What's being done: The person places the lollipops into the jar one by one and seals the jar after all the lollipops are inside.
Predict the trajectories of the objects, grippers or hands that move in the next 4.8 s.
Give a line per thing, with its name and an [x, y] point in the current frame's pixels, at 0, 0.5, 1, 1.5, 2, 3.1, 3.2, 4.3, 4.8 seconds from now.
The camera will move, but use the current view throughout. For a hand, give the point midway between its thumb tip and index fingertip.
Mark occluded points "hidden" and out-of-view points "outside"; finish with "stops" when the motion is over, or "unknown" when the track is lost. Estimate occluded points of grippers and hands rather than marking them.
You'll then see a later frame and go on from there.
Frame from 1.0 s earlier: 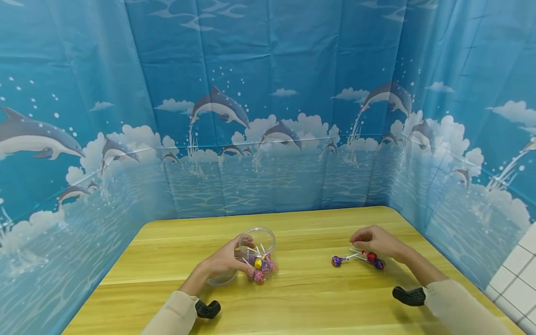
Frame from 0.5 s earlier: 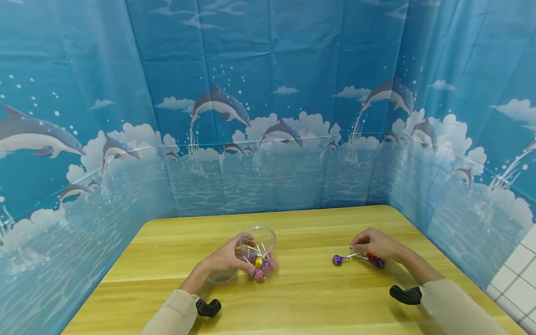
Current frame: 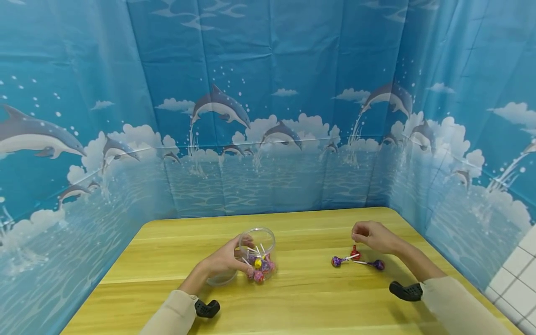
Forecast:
red lollipop: [355, 253] [343, 241] [330, 241] [316, 235] [301, 228] [255, 248] [255, 248] [252, 259] [252, 259]
right hand: [360, 238] [353, 229] [346, 230] [335, 225] [321, 217] [262, 234] [261, 233] [292, 226] [318, 227]

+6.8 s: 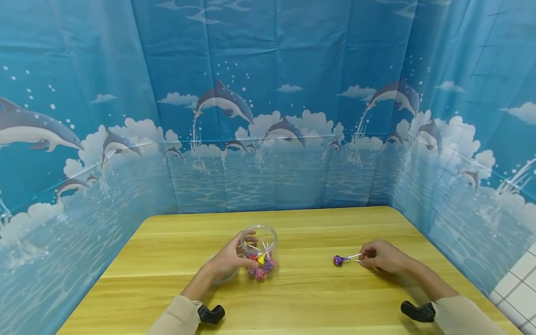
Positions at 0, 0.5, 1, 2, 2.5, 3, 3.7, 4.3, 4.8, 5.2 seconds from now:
dark purple lollipop: [374, 263] [361, 250] [350, 243] [314, 226] [283, 223] [256, 236] [258, 247] stops
right hand: [367, 263] [371, 244] [365, 236] [334, 223] [303, 219] [274, 227] [271, 228] [295, 229] [314, 230] [332, 234]

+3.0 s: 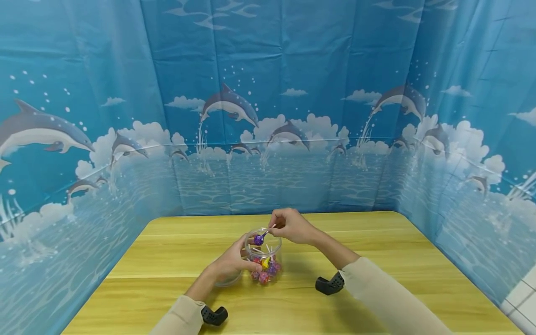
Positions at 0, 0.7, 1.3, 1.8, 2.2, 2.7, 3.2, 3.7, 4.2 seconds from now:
dark purple lollipop: [260, 239] [262, 251] stops
purple and pink lollipop: [345, 266] [345, 266] [345, 266] [345, 266] [345, 266] [345, 266] [345, 265] [346, 262] [335, 248]
right hand: [278, 231] [276, 232] [300, 232] [319, 234] [337, 238] [359, 252] [364, 263] [364, 258] [354, 245]

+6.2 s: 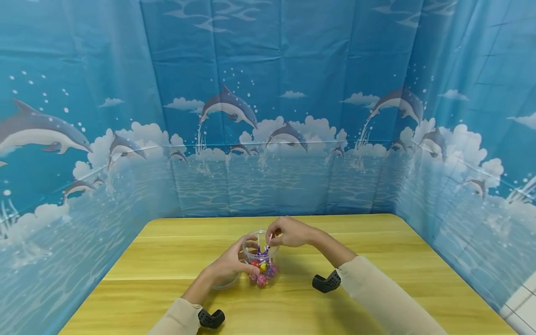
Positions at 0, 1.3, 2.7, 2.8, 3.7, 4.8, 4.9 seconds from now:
clear plastic jar lid: [225, 279] [225, 279] [224, 273] [225, 272] [234, 242] [261, 237] [262, 238]
left hand: [267, 250] [264, 250] [234, 266] [234, 264] [244, 232] [279, 233] [280, 234]

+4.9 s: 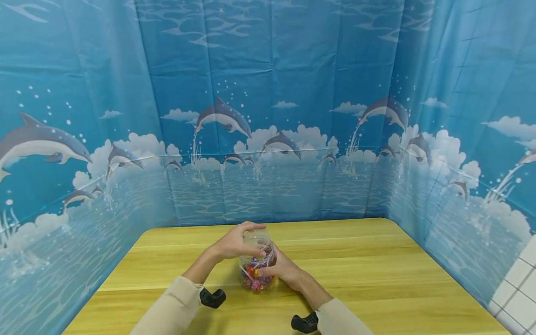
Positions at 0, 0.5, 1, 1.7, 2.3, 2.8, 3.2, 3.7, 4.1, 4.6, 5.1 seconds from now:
left hand: [275, 239] [277, 243] [278, 246] [281, 245] [280, 245] [271, 241] [266, 241] [261, 244] stops

